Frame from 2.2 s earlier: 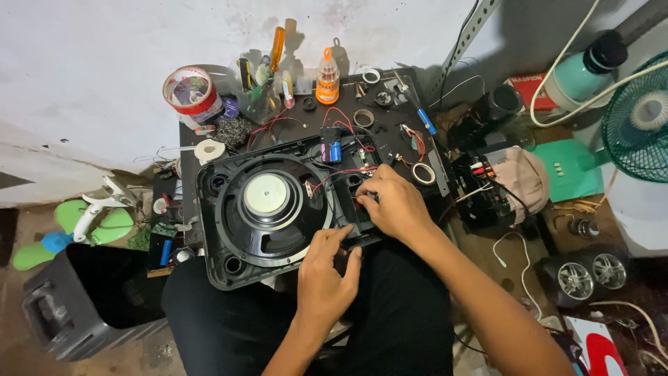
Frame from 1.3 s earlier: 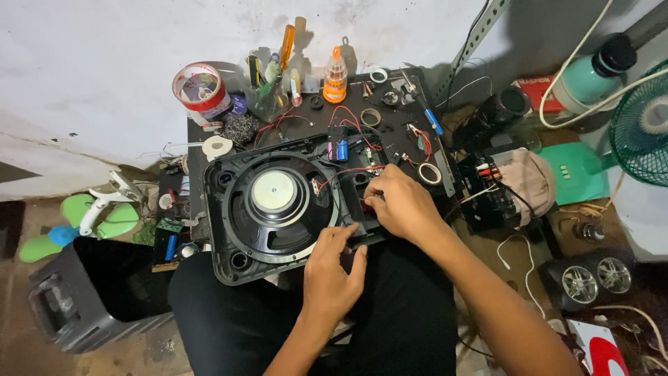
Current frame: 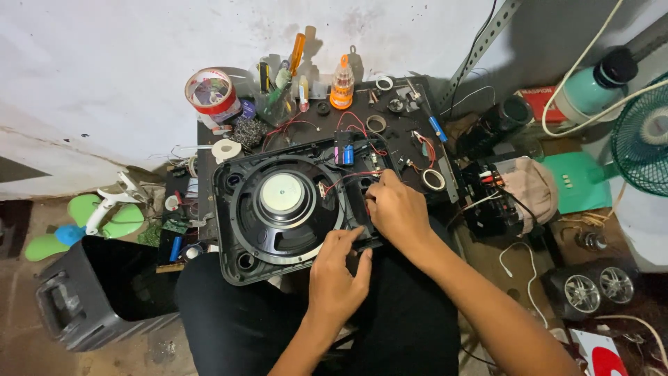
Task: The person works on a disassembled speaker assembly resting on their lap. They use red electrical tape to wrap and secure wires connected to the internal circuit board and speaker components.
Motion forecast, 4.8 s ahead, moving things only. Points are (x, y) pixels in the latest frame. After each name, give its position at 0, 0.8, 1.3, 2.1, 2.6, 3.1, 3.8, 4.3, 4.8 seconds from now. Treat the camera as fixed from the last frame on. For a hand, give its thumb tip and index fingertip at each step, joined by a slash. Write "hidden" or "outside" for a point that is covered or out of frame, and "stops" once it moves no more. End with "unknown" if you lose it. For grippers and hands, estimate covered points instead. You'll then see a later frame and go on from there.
left hand: (368, 251)/(363, 228) (366, 243)/(362, 218) (364, 192)/(366, 171) (361, 176)/(363, 165) (362, 178)/(364, 167) (360, 174)/(362, 161) (359, 189)/(359, 152) (225, 178)/(215, 163) (229, 186)/(212, 175)
right hand: (371, 197)/(375, 199) (373, 201)/(370, 198) (363, 244)/(378, 225) (352, 243)/(376, 229) (360, 238)/(374, 225) (361, 235)/(374, 224) (359, 241)/(370, 208) (355, 240)/(370, 206) (356, 238)/(370, 215)

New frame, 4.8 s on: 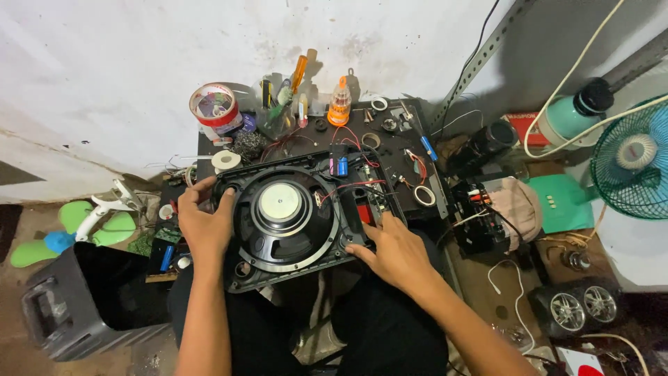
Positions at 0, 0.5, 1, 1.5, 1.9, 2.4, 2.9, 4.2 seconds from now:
flat metal cutter blade: (438, 196) (438, 196) (439, 194) (439, 194) (440, 195) (445, 192) (459, 185) (389, 185)
right hand: (350, 249)/(364, 227) (384, 220)/(386, 208) (439, 208)/(445, 200) (442, 211)/(448, 203) (443, 210)/(448, 200) (457, 200)/(456, 197) (459, 189)/(460, 182) (392, 187)/(388, 185)

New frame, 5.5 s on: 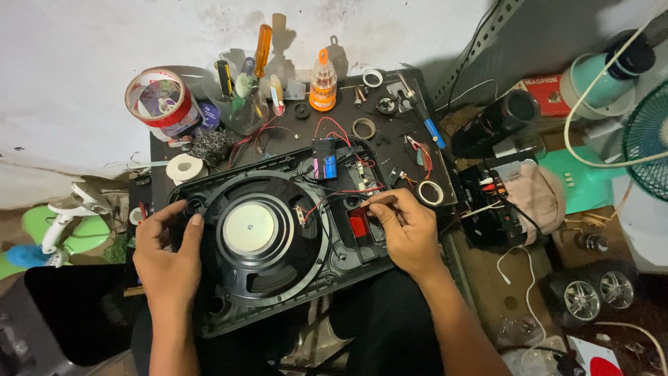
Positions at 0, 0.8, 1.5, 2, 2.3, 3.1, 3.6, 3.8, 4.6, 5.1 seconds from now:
left hand: (194, 219)/(183, 205) (194, 219)/(183, 205) (194, 219)/(182, 205) (383, 286)/(369, 250) (388, 264)/(363, 228) (384, 260)/(358, 222) stops

